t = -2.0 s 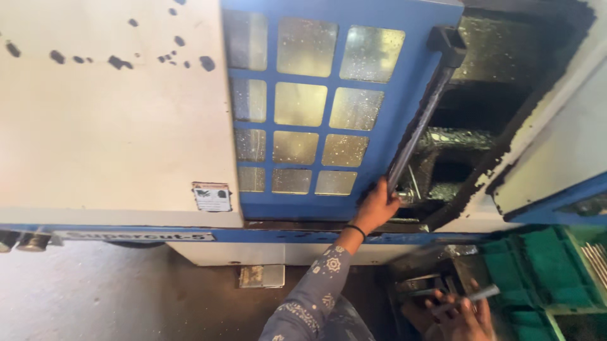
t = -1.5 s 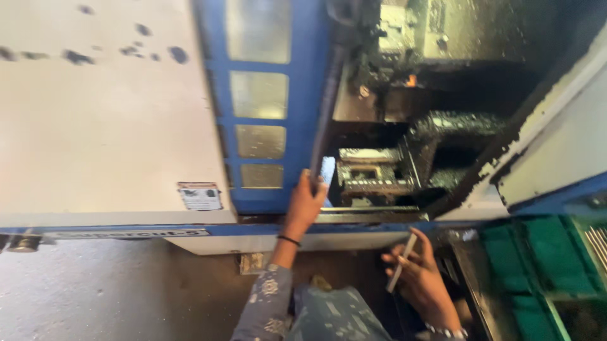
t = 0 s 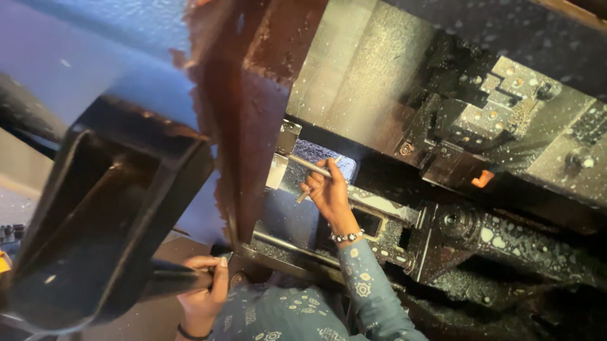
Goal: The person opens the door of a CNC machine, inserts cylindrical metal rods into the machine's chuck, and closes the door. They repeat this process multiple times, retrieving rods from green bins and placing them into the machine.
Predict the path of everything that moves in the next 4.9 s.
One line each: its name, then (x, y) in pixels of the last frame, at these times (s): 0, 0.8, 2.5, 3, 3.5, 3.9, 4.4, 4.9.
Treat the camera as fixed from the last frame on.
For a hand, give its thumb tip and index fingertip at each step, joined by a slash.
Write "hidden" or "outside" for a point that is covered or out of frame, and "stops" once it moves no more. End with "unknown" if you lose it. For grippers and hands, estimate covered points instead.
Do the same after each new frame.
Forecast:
blue sliding machine door with window grid: (123, 123) (123, 122) hidden hidden hidden (390, 316) outside outside
cylindrical metal rod: (308, 165) (290, 157) hidden hidden hidden hidden hidden hidden
machined metal rod: (304, 195) (303, 204) outside outside outside outside outside outside
right hand: (332, 158)/(320, 164) (292, 185)/(310, 165) outside outside outside outside outside outside

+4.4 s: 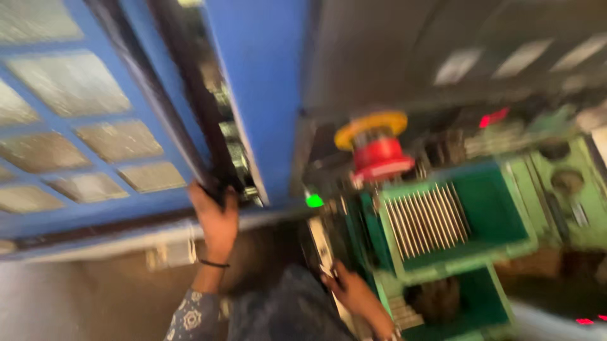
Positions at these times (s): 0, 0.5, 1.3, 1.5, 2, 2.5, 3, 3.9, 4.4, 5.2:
blue sliding machine door with window grid: (66, 128) (189, 196) stops
machined metal rod: (329, 275) (345, 314) (367, 298) (367, 300) (354, 306) (348, 312) (386, 322) (400, 219) hidden hidden
small metal gauge block: hidden (326, 264) (333, 270) (343, 285) (342, 293) (340, 305) (336, 296) (334, 277) hidden hidden
dark brown rag: (434, 296) (434, 296) (434, 296) (434, 296) (434, 296) (434, 296) (434, 296) (434, 296) (440, 296) (448, 291)
left hand: (229, 191)/(201, 177) (337, 274)/(331, 255) (339, 272)/(336, 261) (341, 279)/(344, 275) (344, 285)/(348, 284) (350, 295)/(351, 295) (335, 290)/(339, 284) (337, 280)/(337, 267) (325, 291)/(328, 285) (304, 293)/(307, 287)
right hand: (324, 278)/(330, 270) (346, 323)/(352, 321) (367, 298)/(368, 311) (367, 301)/(368, 309) (354, 307)/(358, 308) (350, 309)/(349, 306) (367, 317)/(381, 328) (391, 204)/(391, 201) (451, 272)/(454, 268) (441, 278)/(463, 266)

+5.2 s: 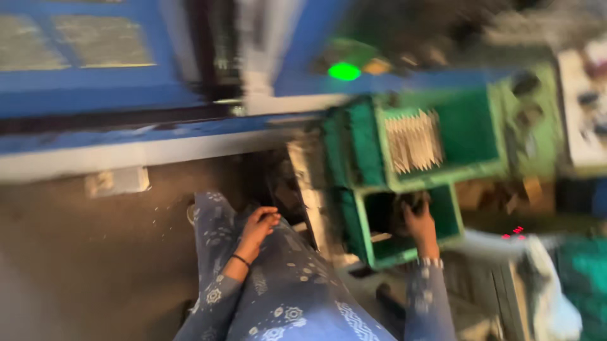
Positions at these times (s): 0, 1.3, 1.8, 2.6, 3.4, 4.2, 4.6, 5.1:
left hand: (274, 214)/(276, 210) (10, 335)/(24, 322) outside outside outside outside outside outside
right hand: (403, 202)/(421, 193) outside outside outside outside outside outside outside

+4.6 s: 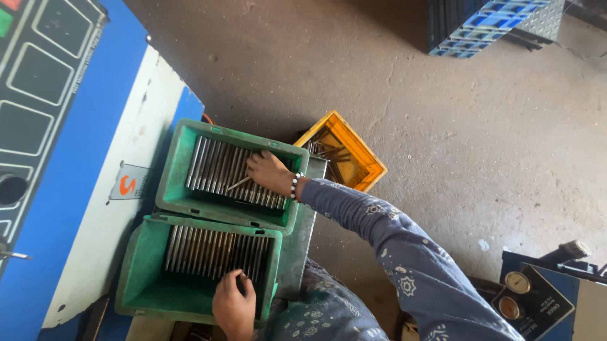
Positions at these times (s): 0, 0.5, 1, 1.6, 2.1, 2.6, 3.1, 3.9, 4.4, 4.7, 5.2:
cylindrical metal rod: (243, 181) (300, 209) (324, 288) outside outside outside outside outside outside outside outside
left hand: (243, 275)/(238, 274) (232, 276)/(222, 266) outside (42, 263)/(10, 256) (28, 264)/(37, 261) (16, 271)/(8, 271) (19, 266)/(9, 261) (12, 280)/(0, 280) outside outside outside
right hand: (262, 176)/(252, 170) (315, 221)/(310, 211) (339, 287)/(333, 278) outside outside outside outside outside outside outside outside

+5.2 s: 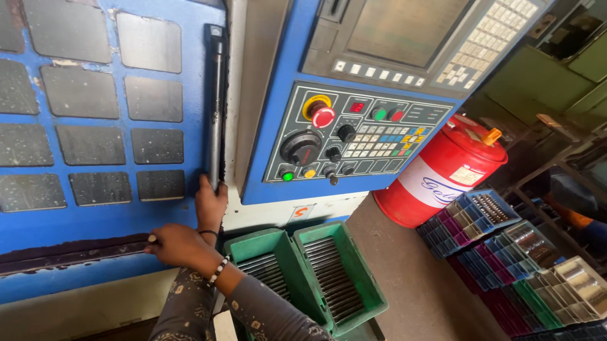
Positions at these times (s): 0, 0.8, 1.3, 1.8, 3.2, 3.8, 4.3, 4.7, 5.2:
cylindrical metal rod: (153, 241) (149, 226) (143, 221) (153, 222) (193, 202) (182, 207) (184, 212) (162, 213) (162, 228)
blue sliding machine door with chipped paint: (57, 118) (76, 125) (101, 129) (95, 128) (76, 140) (111, 138) (100, 139) (72, 132) (52, 130)
left hand: (224, 180)/(214, 179) (240, 189)/(222, 173) (244, 191)/(232, 178) (245, 192)/(235, 181) (235, 206)/(218, 191) (248, 203)/(238, 190) (245, 203)/(233, 188) (236, 202)/(227, 193) (227, 196)/(218, 190)
right hand: (143, 248)/(150, 239) (137, 233)/(139, 223) (131, 228)/(129, 221) (146, 227)/(140, 214) (183, 203)/(212, 185) (172, 205)/(174, 206) (177, 207)/(175, 211) (151, 211)/(149, 217) (149, 231)/(151, 235)

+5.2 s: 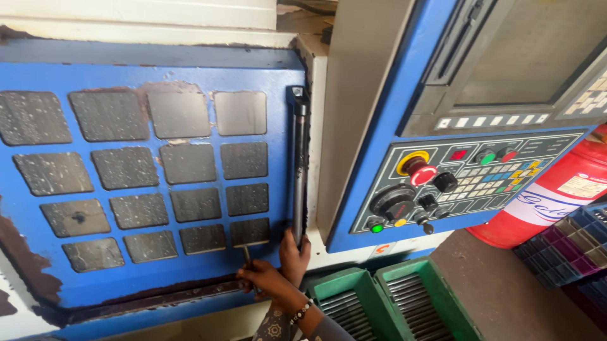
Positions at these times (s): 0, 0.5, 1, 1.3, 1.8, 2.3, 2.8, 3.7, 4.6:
cylindrical metal rod: (250, 267) (243, 266) (243, 255) (241, 252) (227, 265) (187, 311) (216, 315) (323, 287) (307, 294)
blue sliding machine door with chipped paint: (163, 188) (154, 188) (165, 190) (171, 193) (160, 200) (162, 203) (181, 199) (284, 191) (240, 204)
left hand: (307, 235)/(299, 229) (301, 241)/(293, 235) (314, 246)/(302, 233) (316, 249)/(307, 236) (304, 251)/(296, 243) (257, 250)/(248, 247) (260, 248)/(254, 248) (364, 249)/(352, 242) (366, 252)/(353, 242)
right hand: (240, 271)/(241, 274) (235, 270)/(232, 273) (235, 261)/(232, 259) (234, 264)/(232, 262) (220, 276)/(218, 276) (184, 321)/(187, 320) (215, 323)/(216, 321) (319, 295)/(319, 294) (304, 301)/(305, 298)

